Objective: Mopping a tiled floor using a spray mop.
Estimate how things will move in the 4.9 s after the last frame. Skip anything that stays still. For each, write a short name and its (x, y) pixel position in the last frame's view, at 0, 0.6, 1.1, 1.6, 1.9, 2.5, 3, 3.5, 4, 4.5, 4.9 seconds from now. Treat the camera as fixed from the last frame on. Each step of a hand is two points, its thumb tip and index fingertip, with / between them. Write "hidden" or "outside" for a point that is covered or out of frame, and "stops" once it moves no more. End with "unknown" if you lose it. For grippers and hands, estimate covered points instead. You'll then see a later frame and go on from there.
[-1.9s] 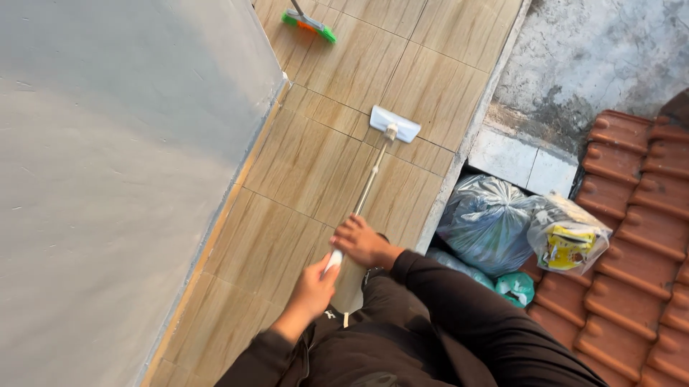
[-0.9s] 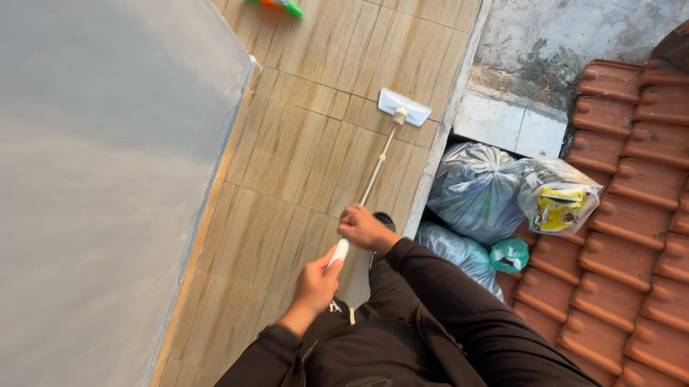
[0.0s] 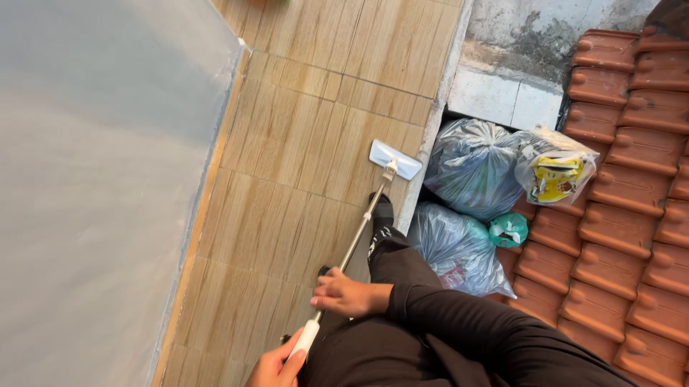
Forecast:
white spray mop with metal pole: (367, 216) (385, 153) (408, 67) (263, 113) (241, 97) (356, 25) (457, 40) (387, 52) (447, 18) (497, 47) (373, 155)
left hand: (300, 356)/(305, 334) (339, 267)/(337, 253) (367, 180)/(365, 170) unknown
right hand: (315, 303)/(327, 307) (346, 228)/(351, 233) (371, 152)/(374, 159) (228, 215)/(240, 223) (193, 183)/(218, 185) (317, 95)/(326, 106) (399, 118)/(408, 128) (347, 146)/(357, 152) (408, 98)/(415, 107) (427, 123)/(438, 133) (348, 197)/(354, 209)

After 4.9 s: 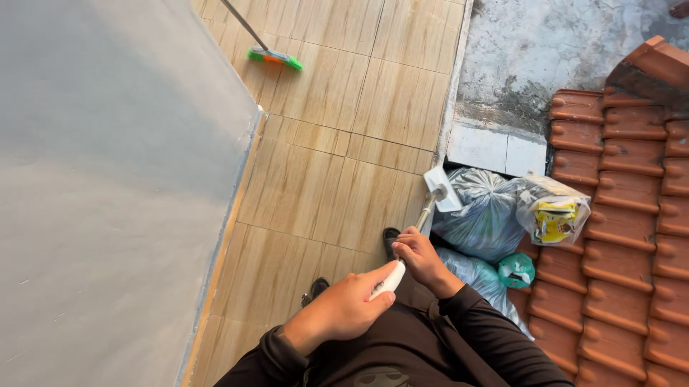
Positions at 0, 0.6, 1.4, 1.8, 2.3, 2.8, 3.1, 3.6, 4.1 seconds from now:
white spray mop with metal pole: (426, 211) (370, 314) outside outside outside outside outside outside (137, 364)
left hand: (392, 297)/(401, 267) outside outside outside outside outside outside outside outside
right hand: (397, 246)/(401, 257) (372, 327)/(370, 341) outside outside outside outside outside outside outside

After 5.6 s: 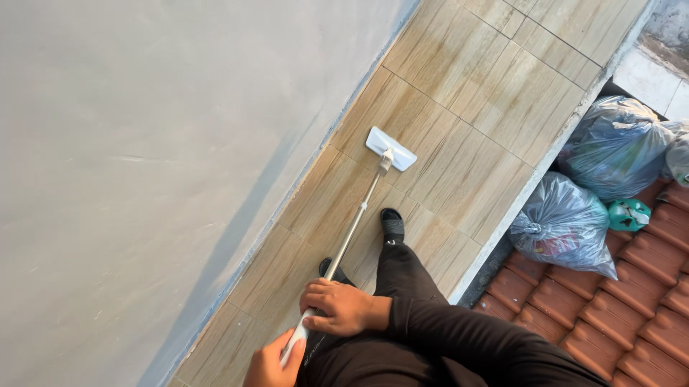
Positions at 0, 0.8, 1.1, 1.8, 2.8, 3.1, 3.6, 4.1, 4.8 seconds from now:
white spray mop with metal pole: (364, 205) (480, 78) (436, 168) (393, 271) (502, 188) (436, 291) (434, 324) (554, 205) (531, 262)
left hand: (302, 341)/(297, 323) (445, 169)/(437, 175) (382, 272)/(375, 269) outside/(320, 382) (459, 289)/(457, 297) outside outside (519, 302)/(504, 304) (467, 361)/(468, 365)
right hand: (308, 318)/(308, 312) (438, 156)/(434, 155) (383, 248)/(385, 245) (333, 353)/(334, 351) (450, 257)/(451, 258) (379, 372)/(380, 367) outside (500, 275)/(500, 269) (463, 333)/(462, 328)

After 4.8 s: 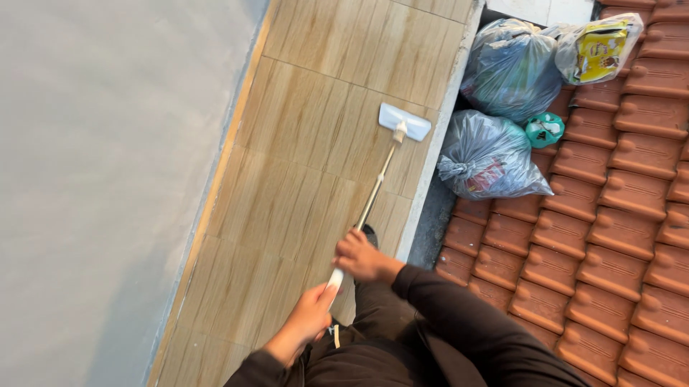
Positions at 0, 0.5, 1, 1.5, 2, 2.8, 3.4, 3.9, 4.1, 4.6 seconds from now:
white spray mop with metal pole: (381, 177) (325, 312) (387, 206) (444, 106) (373, 232) (306, 350) (364, 229) (329, 261) (311, 294) outside
left hand: (332, 287)/(342, 293) outside (346, 324)/(350, 329) (431, 196)/(427, 208) (323, 359)/(327, 365) outside (324, 333)/(326, 337) (283, 365)/(291, 355) outside outside
right hand: (337, 265)/(340, 262) outside (353, 292)/(355, 293) (419, 176)/(424, 183) (330, 322)/(332, 324) outside (336, 290)/(341, 296) (293, 325)/(318, 296) outside/(295, 356) outside

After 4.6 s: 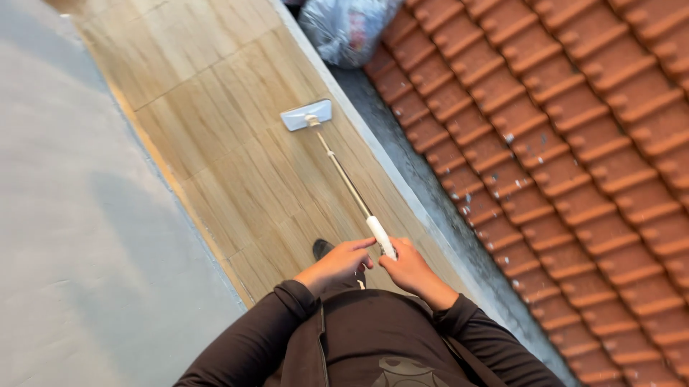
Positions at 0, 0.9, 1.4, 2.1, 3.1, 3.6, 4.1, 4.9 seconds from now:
white spray mop with metal pole: (331, 154) (437, 302) (381, 191) (384, 181) (477, 301) (370, 203) (312, 162) (398, 343)
left hand: (366, 258)/(379, 243) outside/(466, 365) (428, 272)/(401, 244) (441, 258)/(421, 236) outside/(532, 362) (429, 268)/(409, 248) (350, 232)/(344, 223) outside
right hand: (382, 261)/(378, 243) outside (427, 291)/(429, 279) (444, 275)/(445, 258) outside (435, 284)/(429, 272) (363, 233)/(364, 223) outside

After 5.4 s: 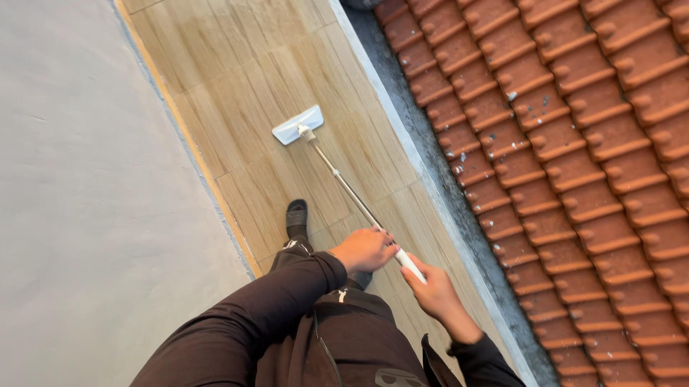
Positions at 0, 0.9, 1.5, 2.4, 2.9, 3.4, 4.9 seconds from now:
white spray mop with metal pole: (335, 172) (277, 134) (341, 258) (192, 98) (246, 180) (300, 243) (200, 154)
left hand: (395, 252)/(390, 239) (345, 211)/(331, 202) (416, 352)/(412, 345) (252, 163)/(243, 146) (323, 251)/(324, 229) (373, 317)/(375, 286) (282, 208)/(268, 193)
right hand: (404, 271)/(404, 256) (344, 223)/(344, 221) (437, 384)/(431, 360) (231, 173)/(234, 163) (327, 264)/(325, 250) (404, 333)/(400, 314) (267, 223)/(266, 217)

